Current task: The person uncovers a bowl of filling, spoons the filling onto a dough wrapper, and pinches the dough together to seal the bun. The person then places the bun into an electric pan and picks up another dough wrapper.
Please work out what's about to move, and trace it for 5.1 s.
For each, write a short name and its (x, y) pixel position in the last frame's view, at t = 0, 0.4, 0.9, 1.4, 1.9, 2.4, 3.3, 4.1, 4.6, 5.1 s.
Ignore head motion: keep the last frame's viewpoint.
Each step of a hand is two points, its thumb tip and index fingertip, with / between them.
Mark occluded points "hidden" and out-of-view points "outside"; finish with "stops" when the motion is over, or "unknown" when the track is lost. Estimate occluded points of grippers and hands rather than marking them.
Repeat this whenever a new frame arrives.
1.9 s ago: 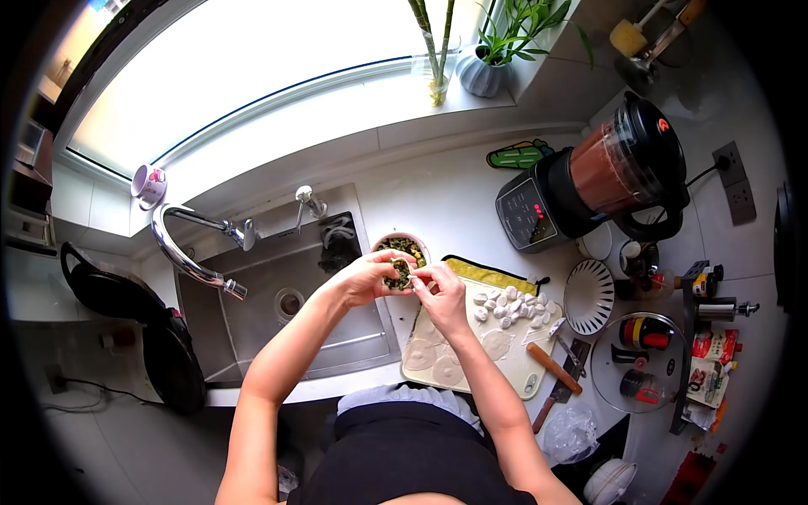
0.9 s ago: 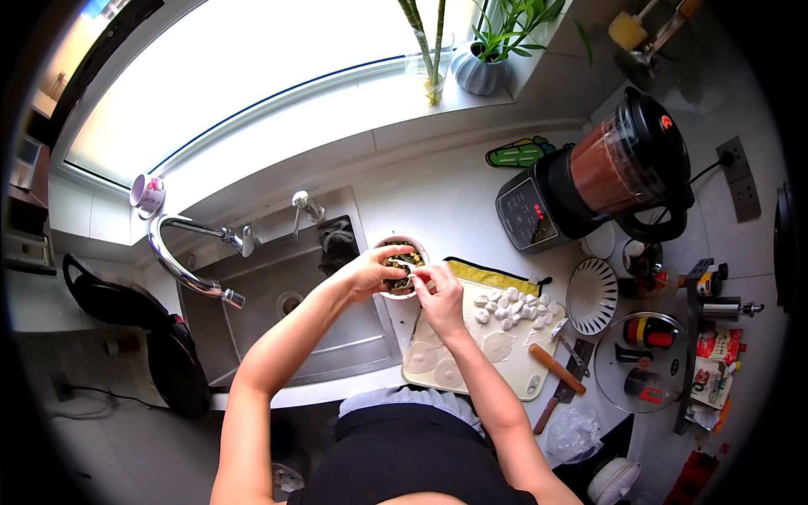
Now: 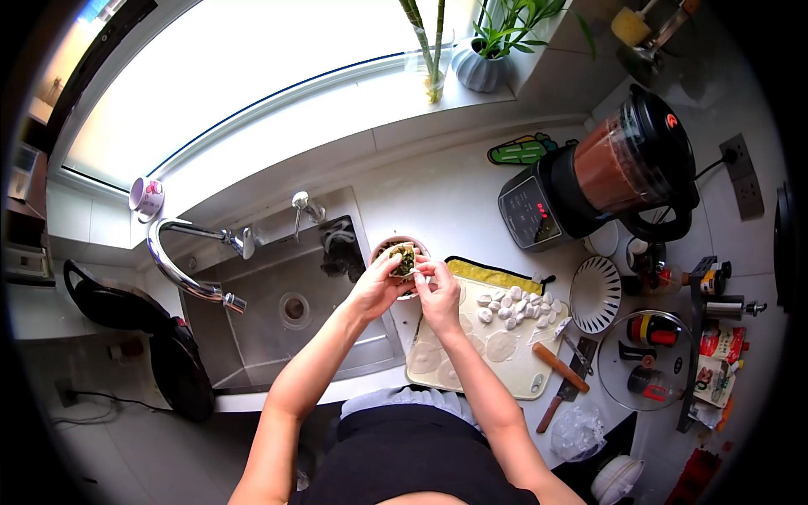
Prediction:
left hand: (397, 256)/(409, 245) (403, 263)/(409, 253) (405, 267)/(412, 261) (409, 269)/(418, 267) (409, 274)/(422, 266) (394, 252)/(416, 247) (402, 268)/(415, 260) (408, 267)/(419, 262) (397, 262)/(417, 254) (407, 264)/(422, 253)

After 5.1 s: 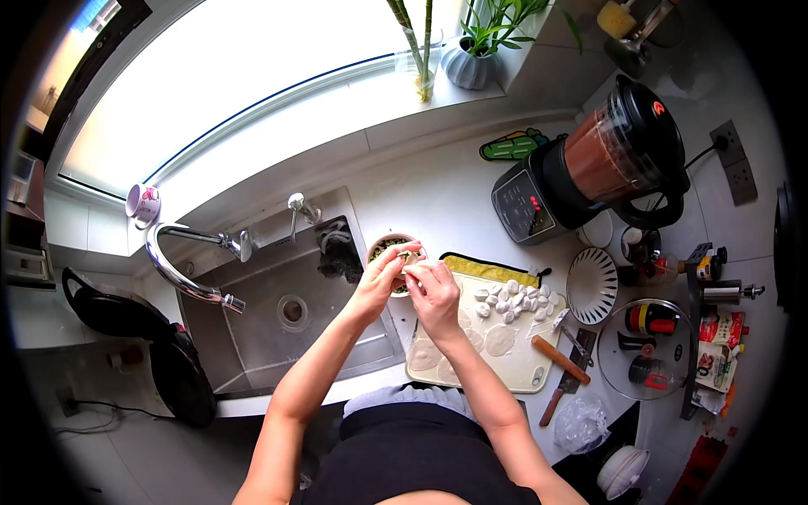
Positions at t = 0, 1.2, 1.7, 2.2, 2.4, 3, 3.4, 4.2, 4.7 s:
left hand: (403, 259)/(418, 248) (393, 255)/(419, 247) (393, 256)/(412, 248) (405, 265)/(418, 256) (404, 267)/(416, 255) (391, 243)/(418, 239) (382, 242)/(408, 250) (389, 251)/(410, 263) (393, 254)/(413, 264)

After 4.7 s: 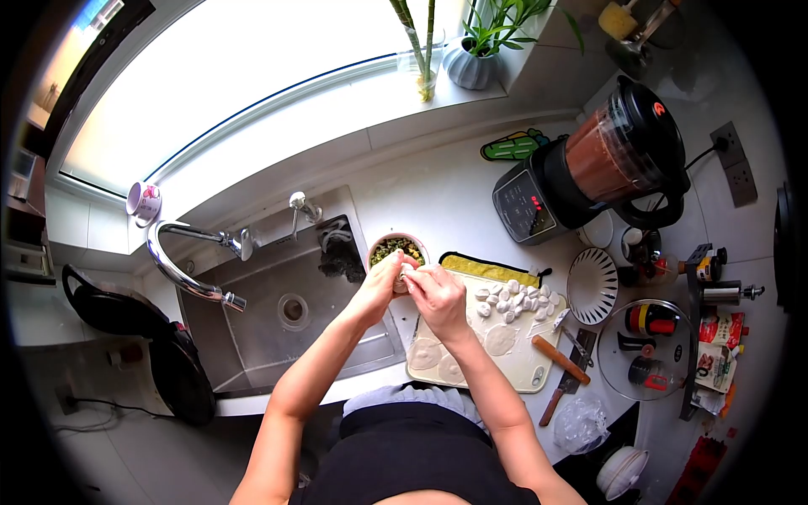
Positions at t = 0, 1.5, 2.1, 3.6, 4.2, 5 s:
filled dough bun: (404, 273) (401, 270) (405, 287) (400, 313) (408, 356) (493, 406)
left hand: (395, 253)/(414, 263) (382, 250)/(411, 258) (400, 261)/(421, 271) (389, 290)/(419, 298) (389, 322)/(434, 337) (480, 377)/(507, 390)
right hand: (409, 278)/(411, 271) (411, 280)/(415, 274) (415, 295)/(413, 288) (433, 322)/(436, 300) (441, 357)/(417, 352) (529, 421)/(530, 403)

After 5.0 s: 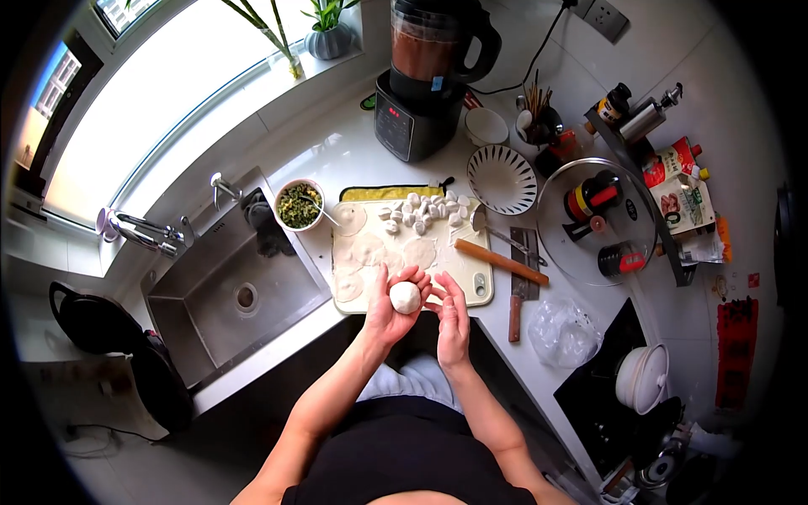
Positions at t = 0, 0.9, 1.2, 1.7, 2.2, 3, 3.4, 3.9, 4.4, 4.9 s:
filled dough bun: (405, 298) (448, 327) (449, 305) (368, 312) (199, 394) (140, 407) stops
left hand: (379, 268)/(407, 271) (439, 308)/(451, 299) (406, 299)/(416, 289) (342, 295)/(364, 299) (180, 401)/(188, 375) (154, 441)/(153, 433) (148, 427)/(150, 420) (139, 418)/(144, 407) stops
right hand: (446, 299)/(440, 279) (461, 316)/(449, 301) (470, 292)/(448, 283) (422, 298)/(406, 280) (202, 407)/(189, 381) (143, 410)/(135, 405) (134, 393)/(131, 386) (130, 397)/(133, 389) (129, 397)/(135, 391) (133, 401)/(138, 395)

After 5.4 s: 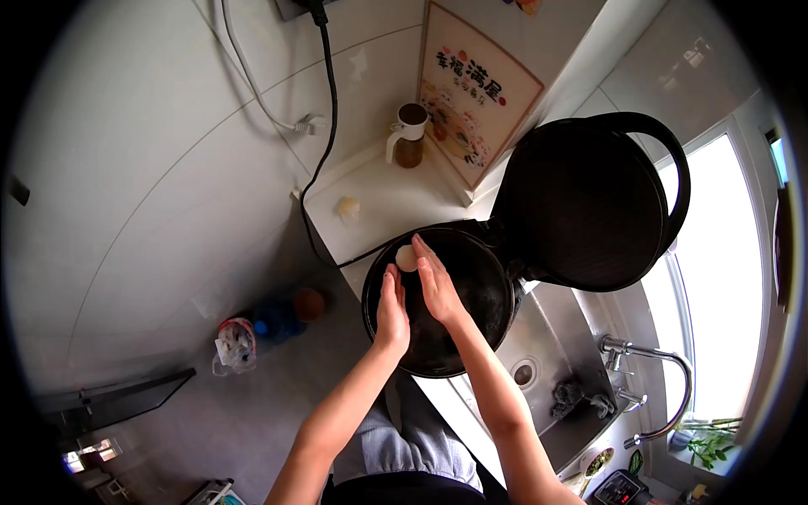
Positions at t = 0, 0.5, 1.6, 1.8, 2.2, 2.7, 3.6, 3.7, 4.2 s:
round flat dough wrapper: (575, 482) (575, 482) (575, 482) (575, 482) (575, 482) (575, 482) (577, 489) (569, 498) outside
left hand: (384, 273)/(391, 263) (398, 275)/(394, 241) (438, 348)/(450, 351) (494, 413)/(497, 423) (573, 474)/(580, 446) (566, 494)/(568, 484) (577, 486)/(576, 486) (577, 493)/(576, 492) outside/(577, 503)
right hand: (422, 258)/(416, 240) (470, 295)/(467, 271) (483, 378)/(493, 360) (506, 420)/(522, 406) outside/(558, 502) outside outside/(567, 501) outside/(567, 498) outside

